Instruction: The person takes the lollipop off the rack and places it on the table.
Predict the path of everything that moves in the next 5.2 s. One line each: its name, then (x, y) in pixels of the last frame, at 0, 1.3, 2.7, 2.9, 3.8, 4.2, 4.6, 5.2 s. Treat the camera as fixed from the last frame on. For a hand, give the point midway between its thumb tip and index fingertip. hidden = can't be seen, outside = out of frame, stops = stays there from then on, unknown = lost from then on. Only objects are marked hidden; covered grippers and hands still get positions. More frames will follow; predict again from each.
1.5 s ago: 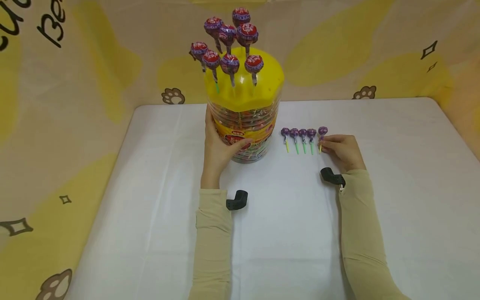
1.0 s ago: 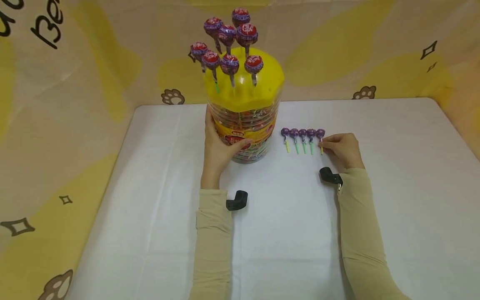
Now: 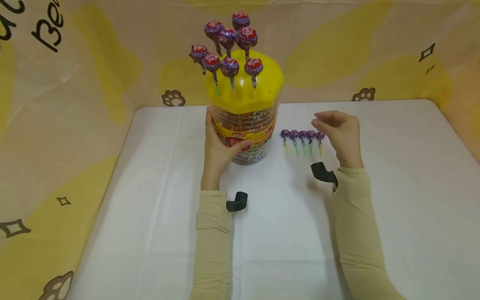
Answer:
purple lollipop with yellow stick: (253, 71) (253, 73) (304, 91) (314, 95) (339, 119) (335, 134) (331, 138) (331, 138)
right hand: (312, 118) (251, 85) (295, 101) (305, 106) (333, 126) (331, 141) stops

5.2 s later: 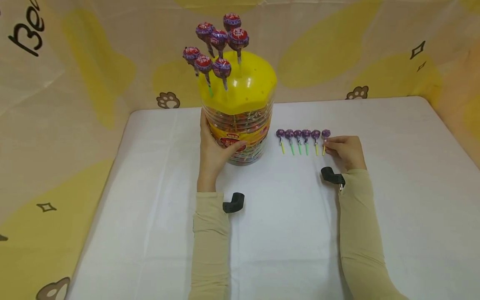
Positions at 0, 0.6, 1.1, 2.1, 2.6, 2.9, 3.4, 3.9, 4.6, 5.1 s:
purple lollipop with yellow stick: (239, 43) (239, 43) (239, 43) (239, 43) (239, 43) (239, 43) (239, 43) (242, 41) (249, 36) (266, 53)
right hand: (324, 142) (323, 142) (327, 135) (291, 88) (256, 66) (241, 61) (237, 61) (238, 59) (242, 55) (258, 70)

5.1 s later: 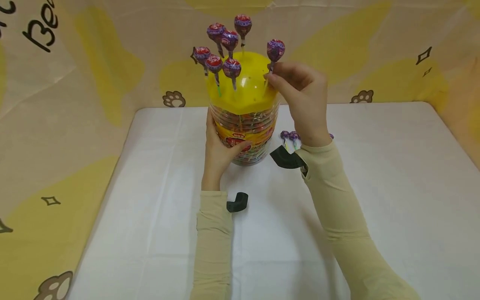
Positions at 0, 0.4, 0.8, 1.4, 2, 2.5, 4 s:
purple lollipop with yellow stick: (275, 54) (300, 73) (323, 91) (340, 109) (346, 124) (340, 138) (337, 142)
right hand: (267, 71) (290, 87) (313, 102) (333, 119) (341, 134) (339, 146) (335, 148)

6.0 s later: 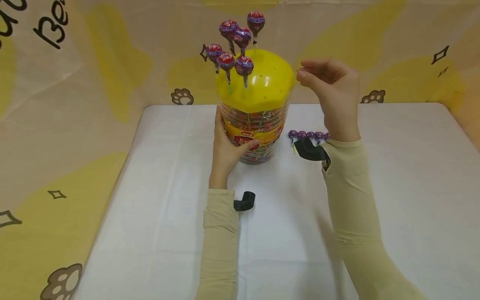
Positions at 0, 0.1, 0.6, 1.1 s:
right hand: (298, 67) (291, 61) (262, 44) (251, 42)

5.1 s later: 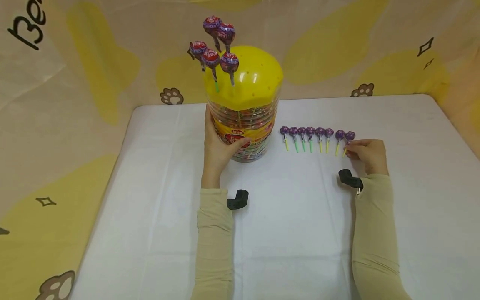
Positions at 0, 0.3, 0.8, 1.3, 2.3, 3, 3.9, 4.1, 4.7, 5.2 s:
right hand: (345, 146) (342, 145) (344, 145) (346, 144) (346, 120) (314, 97) (256, 76) (245, 71) (226, 67) (228, 63)

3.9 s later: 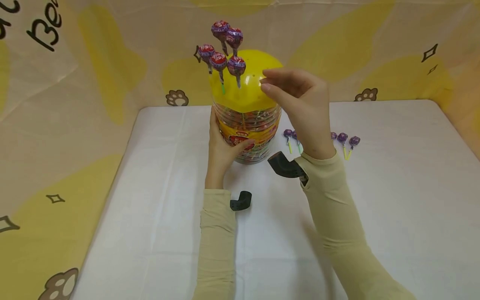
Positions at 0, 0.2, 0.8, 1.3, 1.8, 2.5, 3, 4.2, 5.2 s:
purple lollipop with yellow stick: (236, 70) (236, 70) (236, 69) (237, 66) (247, 61) (295, 74) (315, 98) (372, 114) (364, 144)
right hand: (262, 79) (252, 74) (234, 70) (235, 66) (245, 60) (292, 73) (314, 96) (369, 112) (362, 141)

